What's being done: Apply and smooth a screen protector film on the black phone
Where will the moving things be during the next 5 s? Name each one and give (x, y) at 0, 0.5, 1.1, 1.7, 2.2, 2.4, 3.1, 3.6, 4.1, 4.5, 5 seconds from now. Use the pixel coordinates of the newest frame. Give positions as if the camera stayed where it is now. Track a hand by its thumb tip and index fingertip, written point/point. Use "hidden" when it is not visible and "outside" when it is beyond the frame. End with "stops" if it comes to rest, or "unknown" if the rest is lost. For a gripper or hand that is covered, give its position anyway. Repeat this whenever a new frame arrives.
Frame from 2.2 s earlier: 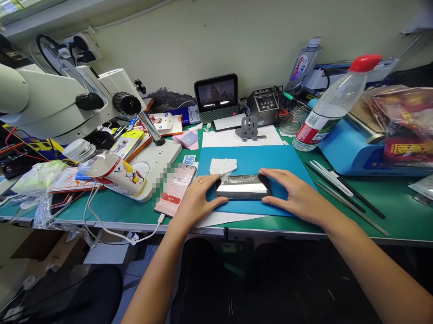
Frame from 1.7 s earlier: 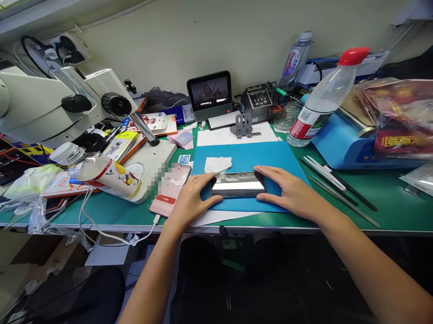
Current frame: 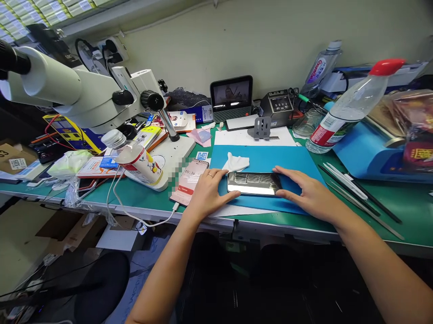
white cleaning cloth: (236, 163) (235, 162) (235, 173) (232, 175) (246, 186) (237, 184) (258, 189) (270, 194) (277, 192) (250, 191) (266, 188)
left hand: (238, 191)/(230, 172) (240, 191)/(229, 173) (237, 179)/(237, 171) (218, 172)/(228, 170) (235, 186)/(247, 182) (233, 188)/(240, 185) (248, 195)/(257, 191) (255, 199)/(264, 188) (267, 199)/(274, 190) (236, 197)/(245, 186) (253, 198)/(260, 185)
right hand: (275, 188)/(272, 167) (244, 163)/(244, 161) (245, 162)/(246, 166) (246, 170)/(243, 173) (255, 165)/(250, 168) (281, 152)/(275, 154) (280, 157)/(274, 159) stops

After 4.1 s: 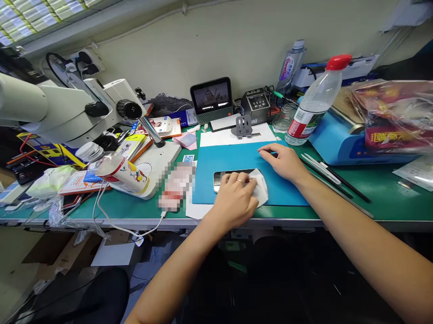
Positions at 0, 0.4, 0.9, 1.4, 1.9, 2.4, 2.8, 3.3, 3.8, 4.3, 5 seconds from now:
white cleaning cloth: (258, 187) (233, 189) (247, 185) (257, 179) (263, 179) (242, 185) (244, 190) (248, 180) (248, 178) (251, 175) (243, 184)
left hand: (250, 195)/(256, 185) (221, 196)/(230, 184) (237, 196)/(244, 182) (253, 189)/(257, 176) (260, 192)/(263, 176) (241, 197)/(242, 179) (243, 203)/(246, 186) (245, 193)/(244, 179) (243, 188)/(243, 176) (246, 186)/(245, 176) (236, 195)/(239, 181)
right hand: (261, 153)/(256, 153) (261, 153)/(256, 154) (261, 153)/(257, 154) (261, 154)/(256, 155) (262, 153)/(258, 155) (259, 155)/(256, 158) (258, 155)/(256, 159) (257, 158)/(255, 161) (254, 186)/(247, 164) (254, 191)/(246, 164) (254, 198)/(247, 162)

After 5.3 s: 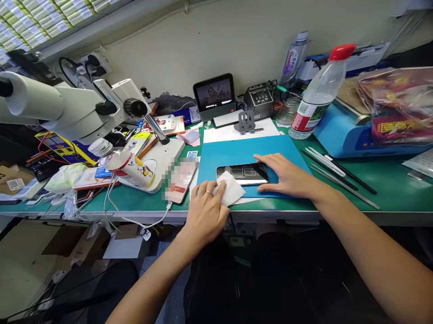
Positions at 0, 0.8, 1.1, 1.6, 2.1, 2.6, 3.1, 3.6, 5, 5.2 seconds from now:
white cleaning cloth: (231, 188) (263, 182) (247, 185) (243, 184) (238, 176) (248, 170) (250, 172) (246, 172) (241, 177) (244, 178)
left hand: (220, 201)/(225, 184) (262, 196)/(264, 178) (239, 198)/(248, 181) (234, 195)/(243, 180) (228, 184)/(233, 170) (240, 175)/(244, 165) (241, 177)/(246, 169) (238, 178)/(242, 169) (229, 186)/(237, 174) (234, 185)/(241, 174)
right hand: (256, 189)/(250, 155) (280, 170)/(253, 153) (280, 169)/(252, 154) (278, 168)/(253, 154) (275, 169)/(252, 155) (273, 170)/(252, 157) stops

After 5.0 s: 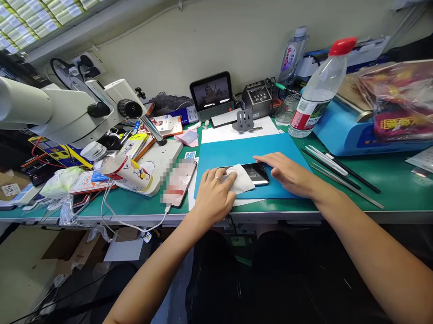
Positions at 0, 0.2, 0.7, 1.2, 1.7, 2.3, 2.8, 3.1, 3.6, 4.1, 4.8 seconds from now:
white cleaning cloth: (240, 179) (244, 181) (243, 179) (244, 184) (237, 181) (251, 180) (264, 178) (231, 176) (224, 171) (231, 176) (222, 175)
left hand: (229, 189)/(236, 176) (233, 188)/(240, 176) (235, 188)/(239, 175) (234, 194)/(239, 177) (229, 189)/(231, 174) (245, 190)/(244, 175) (275, 190)/(255, 169) (235, 188)/(226, 172) (244, 183)/(230, 166) (257, 197)/(242, 174) (242, 193)/(228, 172)

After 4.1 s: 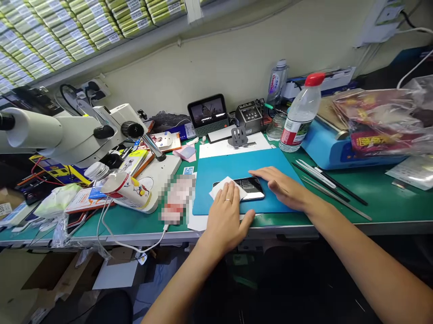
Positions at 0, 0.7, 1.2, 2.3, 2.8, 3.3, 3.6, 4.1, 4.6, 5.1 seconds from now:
white cleaning cloth: (227, 189) (219, 188) (245, 191) (217, 185) (224, 167) (217, 168) stops
left hand: (253, 210)/(238, 186) (238, 206)/(224, 185) (274, 214)/(253, 187) (236, 194)/(222, 179) (221, 165)/(225, 166) (221, 195)/(214, 177) (223, 201)/(211, 173) stops
right hand: (270, 182)/(246, 172) (268, 180)/(247, 171) (270, 176)/(248, 170) (255, 176)/(249, 173) (258, 172)/(250, 171) (249, 175)/(246, 175) (220, 179)/(213, 181) stops

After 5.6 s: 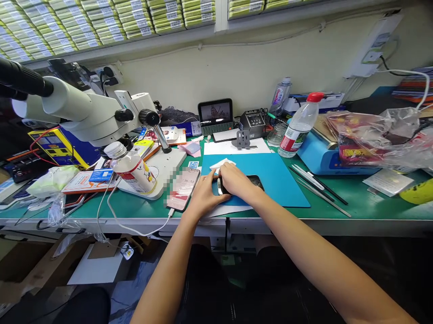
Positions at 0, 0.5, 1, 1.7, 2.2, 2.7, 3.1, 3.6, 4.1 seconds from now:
left hand: (229, 194)/(217, 167) (228, 195)/(218, 169) (228, 195)/(220, 172) (227, 194)/(221, 176) (228, 194)/(222, 176) stops
right hand: (225, 175)/(219, 178) (224, 175)/(219, 178) (220, 175)/(220, 177) (221, 176)/(219, 177) (221, 175)/(220, 178) (222, 176)/(220, 178) (222, 176)/(220, 177) (224, 176)/(221, 176) (248, 194)/(241, 171)

